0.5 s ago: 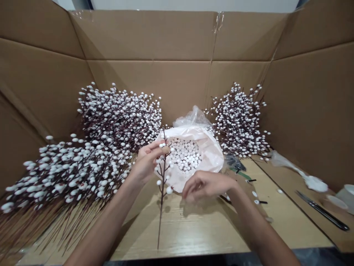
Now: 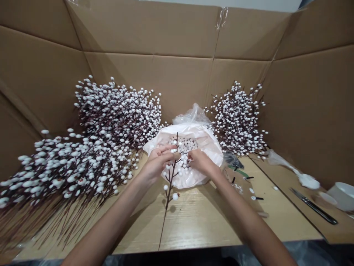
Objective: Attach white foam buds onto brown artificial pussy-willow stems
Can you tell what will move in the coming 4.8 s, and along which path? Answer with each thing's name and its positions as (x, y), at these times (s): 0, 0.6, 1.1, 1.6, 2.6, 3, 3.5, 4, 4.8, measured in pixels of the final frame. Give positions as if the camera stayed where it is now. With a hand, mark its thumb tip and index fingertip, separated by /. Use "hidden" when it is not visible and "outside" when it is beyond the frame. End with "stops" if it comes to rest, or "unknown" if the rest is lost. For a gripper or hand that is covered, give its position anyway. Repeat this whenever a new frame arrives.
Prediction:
brown willow stem with white buds: (170, 188) (173, 188) (172, 190) (177, 189) (175, 187) (175, 186) (174, 186) (172, 187) (177, 187)
white foam bud: hidden (192, 150) (190, 151) (191, 150) (187, 153) (186, 154) hidden hidden (186, 154)
left hand: (180, 155)/(177, 147) (183, 156)/(179, 148) (182, 157)/(179, 148) (186, 158)/(178, 150) (186, 158)/(177, 151) (186, 159)/(176, 152) (186, 159)/(175, 153) (186, 160)/(175, 154) (185, 159)/(178, 147)
right hand: (194, 163)/(189, 163) (193, 148)/(193, 150) (193, 150)/(188, 146) (192, 147)/(192, 149) (187, 151)/(187, 152) (185, 152)/(188, 154) (185, 154)/(187, 156) (183, 155)/(187, 158) (186, 151)/(187, 154)

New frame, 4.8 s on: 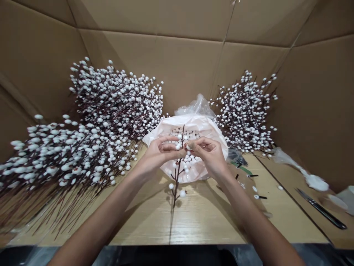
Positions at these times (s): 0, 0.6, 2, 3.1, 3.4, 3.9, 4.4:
brown willow stem with white buds: (177, 182) (176, 187) (164, 194) (164, 189) (163, 189) (161, 190) (158, 191)
white foam bud: hidden hidden hidden (189, 137) (187, 138) (185, 141) (183, 142)
left hand: (187, 153)/(180, 140) (180, 140)/(177, 138) (183, 146)/(180, 142) (185, 148)/(180, 136) (185, 148)/(178, 136) (185, 148)/(172, 137) (184, 150)/(165, 140)
right hand: (189, 144)/(190, 147) (182, 149)/(185, 151) (190, 152)/(186, 152) (190, 136)/(190, 135) (190, 137)/(189, 137) (187, 139)/(186, 139) (184, 140)/(184, 140)

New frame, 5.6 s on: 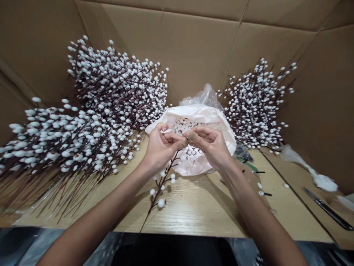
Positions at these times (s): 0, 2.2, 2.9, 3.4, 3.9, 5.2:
brown willow stem with white buds: (161, 183) outside (33, 135) hidden hidden hidden
left hand: (190, 142)/(168, 129) (182, 141)/(172, 138) (184, 143)/(173, 139) (184, 141)/(172, 137) (189, 136)/(181, 133) (190, 144)/(195, 144)

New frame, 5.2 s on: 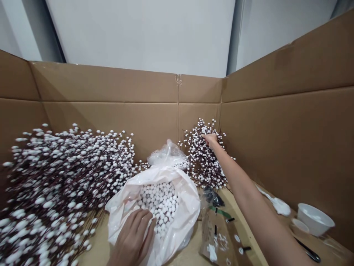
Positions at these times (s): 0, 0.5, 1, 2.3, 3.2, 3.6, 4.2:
brown willow stem with few buds: (207, 136) (215, 120) (214, 126) (151, 196) stops
left hand: (148, 225)/(156, 220) (149, 226)/(156, 221) (148, 227)/(156, 224) (159, 251)/outside (157, 249)/(158, 262) (157, 249)/(159, 260) (157, 250)/(160, 257)
right hand: (204, 131)/(205, 132) (209, 120)/(207, 122) (209, 125)/(212, 126) (146, 218)/(150, 204) (162, 203)/(142, 224) (159, 207)/(138, 231) (158, 206)/(138, 233)

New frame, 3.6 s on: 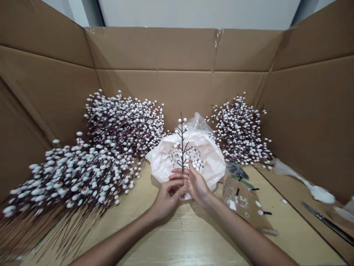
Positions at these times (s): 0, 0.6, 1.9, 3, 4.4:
brown willow stem with few buds: (183, 151) (183, 150) (191, 148) stops
small black glue applicator stick: (267, 213) (267, 213) (267, 213) (264, 210) (226, 159)
left hand: (189, 185)/(189, 193) (190, 186)/(190, 192) (198, 197)/(193, 193) (196, 196)/(192, 193) (192, 193)/(192, 199)
right hand: (189, 162)/(174, 172) (189, 160)/(174, 173) (269, 215)/(269, 216) (269, 210)/(268, 215) (231, 160)/(229, 162)

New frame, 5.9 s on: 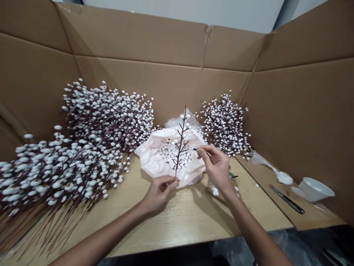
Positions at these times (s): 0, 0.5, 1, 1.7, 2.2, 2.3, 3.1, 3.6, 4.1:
brown willow stem with few buds: (181, 143) (181, 142) (182, 142) (182, 142) (181, 141) (182, 141) (175, 142) (190, 135) (176, 142)
small black glue applicator stick: (196, 149) (193, 150) (193, 151) (242, 181) (243, 194) stops
left hand: (179, 182)/(179, 188) (179, 182)/(179, 189) (179, 182)/(179, 188) (179, 184)/(181, 185) (180, 185)/(181, 184) (180, 185)/(181, 184) (177, 180)/(176, 188) (173, 176)/(168, 176) (167, 168)/(161, 168)
right hand: (199, 150)/(197, 150) (196, 150)/(195, 150) (195, 150)/(194, 151) (244, 181)/(242, 182) (245, 192)/(243, 195) (245, 192)/(242, 195) (169, 169)/(171, 172) (177, 153)/(181, 158) (169, 164)/(173, 169)

